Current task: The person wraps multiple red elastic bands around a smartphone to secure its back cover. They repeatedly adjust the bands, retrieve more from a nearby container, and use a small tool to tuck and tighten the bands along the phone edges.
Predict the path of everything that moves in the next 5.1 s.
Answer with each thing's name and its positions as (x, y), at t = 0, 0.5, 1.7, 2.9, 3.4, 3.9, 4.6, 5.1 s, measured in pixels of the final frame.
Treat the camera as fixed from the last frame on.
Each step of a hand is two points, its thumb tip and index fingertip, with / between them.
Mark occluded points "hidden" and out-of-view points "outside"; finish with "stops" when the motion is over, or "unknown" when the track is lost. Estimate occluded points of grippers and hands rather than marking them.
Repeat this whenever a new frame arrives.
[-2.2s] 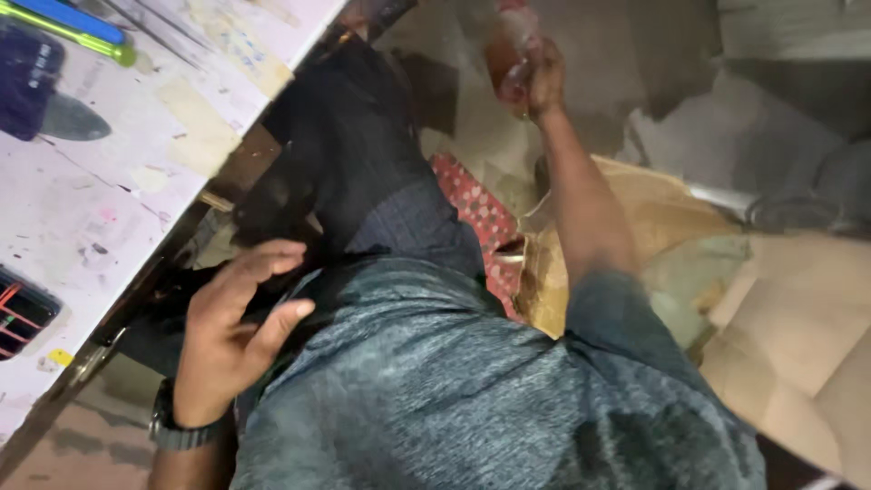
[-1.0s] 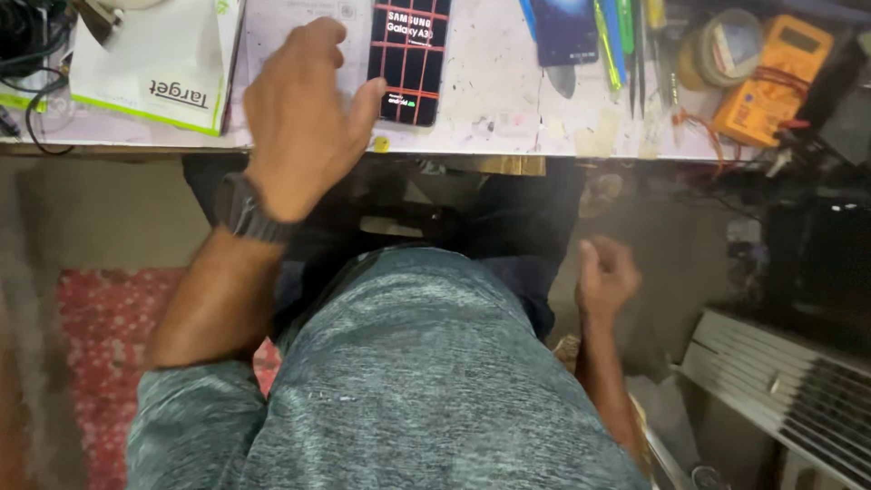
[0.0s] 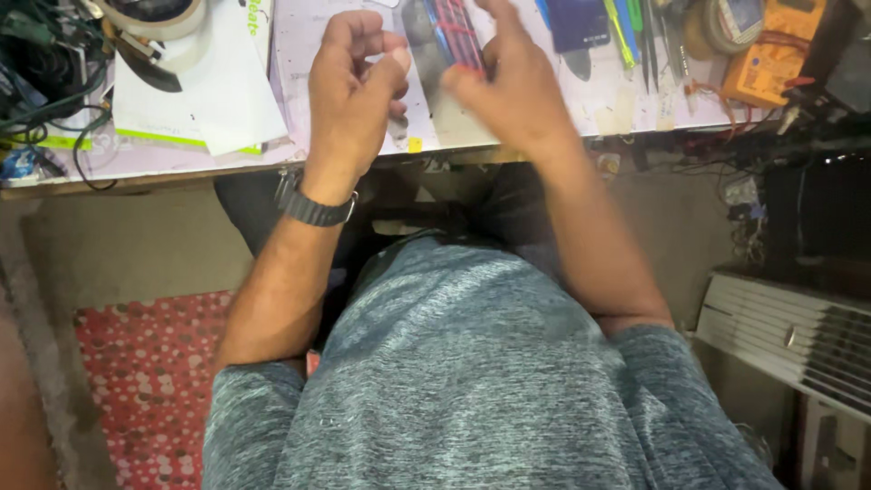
blue smartphone wrapped in red elastic bands: (452, 27) (427, 30) (417, 55) (392, 17) (388, 40) (384, 54) (390, 70) (388, 61)
left hand: (398, 60)/(384, 23) outside (365, 1)/(436, 20) (359, 17)/outside (253, 4)/outside (257, 9)/outside (284, 19)/(381, 17) (266, 11)/outside
right hand: (450, 78)/outside (445, 120)/(516, 14) (508, 72)/(506, 63) (455, 101)/(458, 77) (425, 134)/(431, 111) (428, 136)/(458, 77) (437, 117)/(454, 68) (434, 132)/(456, 68)

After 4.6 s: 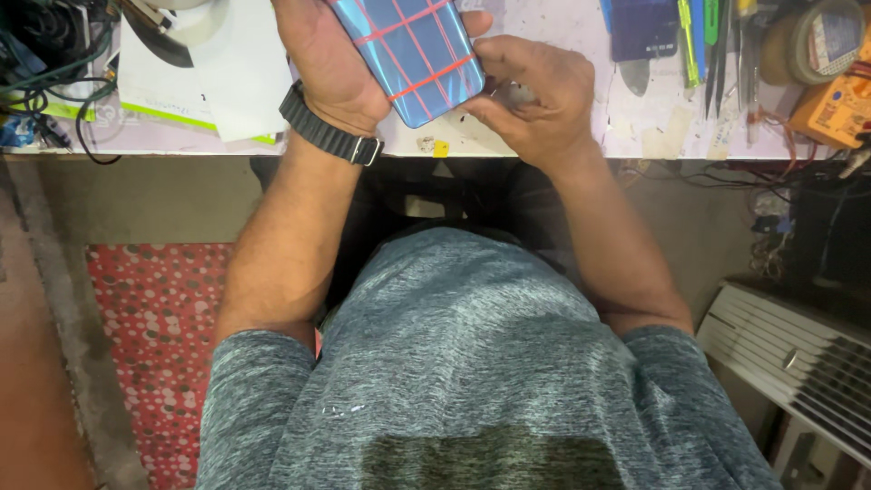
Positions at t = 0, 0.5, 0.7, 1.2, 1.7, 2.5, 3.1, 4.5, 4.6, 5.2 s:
blue smartphone wrapped in red elastic bands: (406, 38) (404, 29) (404, 19) (444, 5) outside outside (500, 68) (486, 99) stops
left hand: outside outside outside outside outside (455, 3)/outside (449, 62)/(432, 29) (466, 109)/(467, 91) (469, 110)/(470, 93) (471, 114)/(471, 98)
right hand: (454, 100)/(481, 47) (448, 117)/(483, 48) (431, 137)/(488, 23) (454, 90)/(490, 6) (470, 60)/outside (475, 57)/outside (526, 108)/(530, 82) (499, 107)/(504, 85) (500, 108)/(505, 87) (491, 109)/(504, 93)

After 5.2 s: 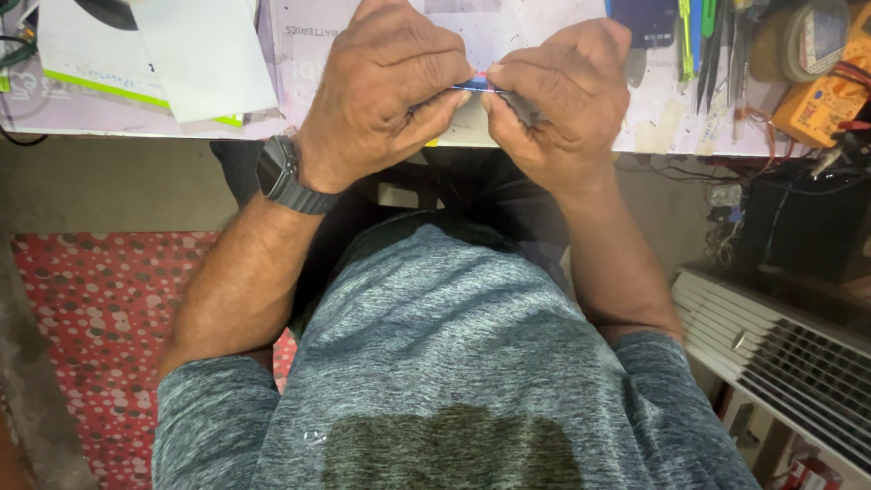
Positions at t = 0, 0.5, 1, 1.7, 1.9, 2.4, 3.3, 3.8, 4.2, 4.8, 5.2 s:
blue smartphone wrapped in red elastic bands: (476, 83) (467, 81) (472, 38) (486, 26) (489, 29) (488, 31) (460, 57) (449, 72) (447, 66) (453, 52) (454, 53)
left hand: (459, 96)/(460, 77) (446, 90)/(452, 69) (451, 48)/outside (461, 13)/outside (449, 2)/outside outside (455, 77)/outside (456, 94)/outside (457, 77)/outside (457, 51)/outside (456, 59)/outside
right hand: (480, 91)/(495, 73) (515, 106)/(529, 62) (546, 79)/(500, 44) (556, 77)/(496, 53) (557, 80)/(495, 58) (556, 81)/(492, 52) (449, 146)/(506, 96) (444, 178)/(500, 118) (485, 135)/(494, 112) (731, 67)/(742, 52) (754, 68)/(773, 40)

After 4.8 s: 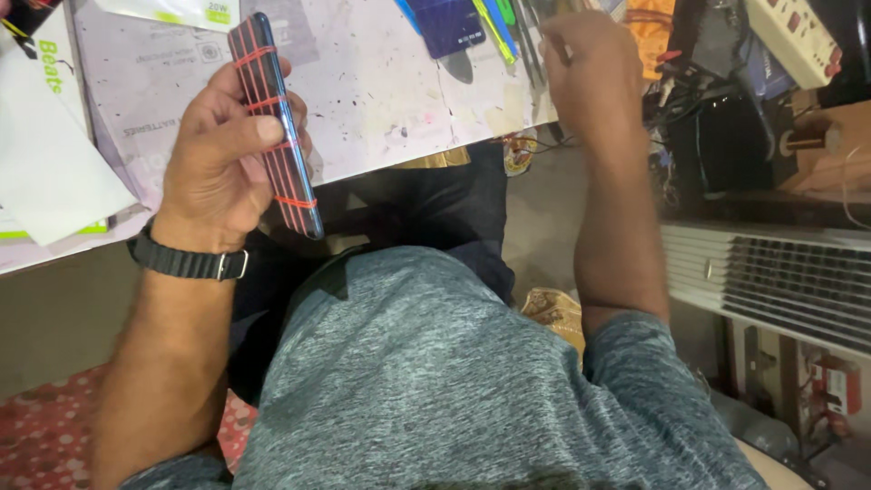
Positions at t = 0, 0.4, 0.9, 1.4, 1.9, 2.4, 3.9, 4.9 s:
blue smartphone wrapped in red elastic bands: (278, 128) (280, 128) (271, 133) (275, 128) (260, 134) (257, 134) (238, 161) (247, 156)
dark blue glossy card: (448, 24) (448, 24) (448, 24) (448, 24) (448, 24) (427, 6) (231, 62) (231, 62)
left hand: (275, 128)/(279, 70) (280, 134)/(277, 70) (260, 138)/(266, 75) (268, 137)/(273, 65) (256, 143)/(246, 67) (260, 145)/(247, 64) (235, 171)/(237, 72) (274, 181)/(225, 77)
right hand: (554, 43)/(554, 28) (571, 38)/(572, 10) (564, 34)/(558, 24) (504, 73)/(508, 59) (445, 64)/(447, 36) (439, 52)/(447, 24) (264, 202)/(249, 173) (283, 164)/(289, 166)

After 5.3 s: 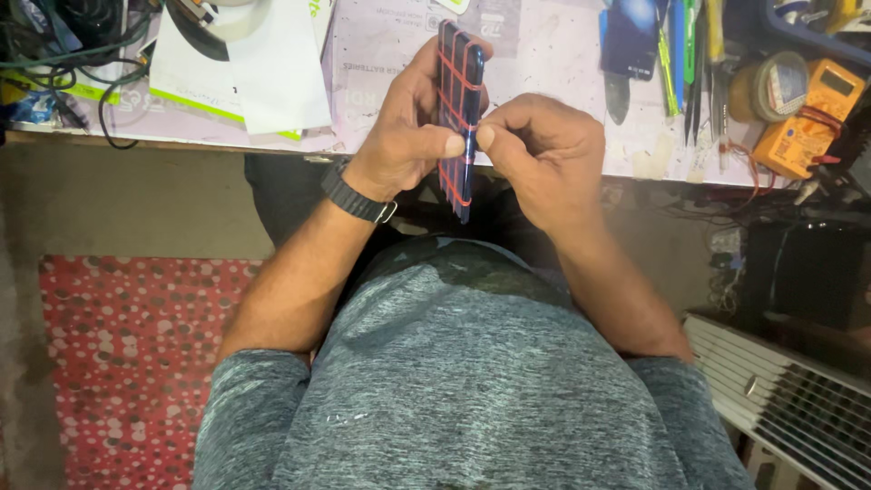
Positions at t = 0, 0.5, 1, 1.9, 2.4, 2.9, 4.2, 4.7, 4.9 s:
blue smartphone wrapped in red elastic bands: (459, 120) (461, 122) (469, 121) (449, 109) (446, 106) (442, 100) (453, 96) stops
metal pry tool with blue and black handle: (616, 93) (616, 93) (616, 93) (616, 93) (616, 93) (616, 93) (612, 58) (598, 82) (602, 91)
left hand: (462, 147)/(481, 48) (461, 146)/(485, 51) (480, 153)/(488, 52) (455, 122)/(462, 44) (451, 124)/(457, 48) (446, 119)/(455, 47) (451, 103)/(457, 37) stops
right hand: (485, 131)/(486, 137) (485, 124)/(487, 129) (485, 112)/(503, 122) (461, 137)/(477, 128) (456, 133)/(477, 135) (453, 136)/(471, 126) (619, 91)/(637, 64) (618, 112)/(640, 67) (611, 108)/(630, 78)

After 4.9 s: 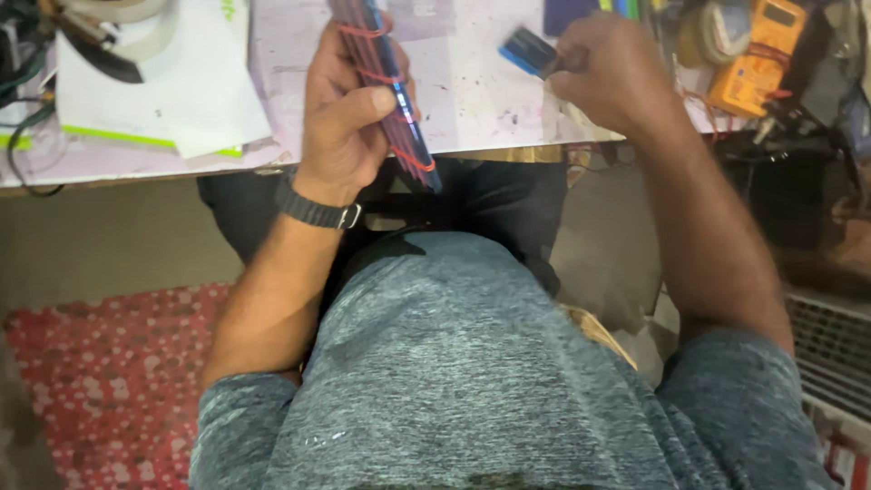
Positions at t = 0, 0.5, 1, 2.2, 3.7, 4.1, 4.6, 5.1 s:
blue smartphone wrapped in red elastic bands: (388, 90) (376, 93) (374, 88) (368, 92) (370, 99) (364, 96) stops
metal pry tool with blue and black handle: (544, 60) (485, 120) (466, 136) (451, 150) (439, 161) (459, 166) (440, 173) (435, 167)
left hand: (386, 96)/(382, 24) (382, 99)/(367, 36) (384, 98)/(360, 24) (377, 100)/(360, 38) (378, 103)/(360, 43) (368, 101)/(356, 48) (371, 97)/(357, 41) (375, 97)/(355, 33)
right hand: (553, 76)/(567, 42) (460, 114)/(491, 80) (437, 122)/(454, 91) (423, 138)/(431, 114) (413, 131)/(419, 111) (430, 145)/(436, 130) (420, 148)/(423, 126) (416, 145)/(425, 126)

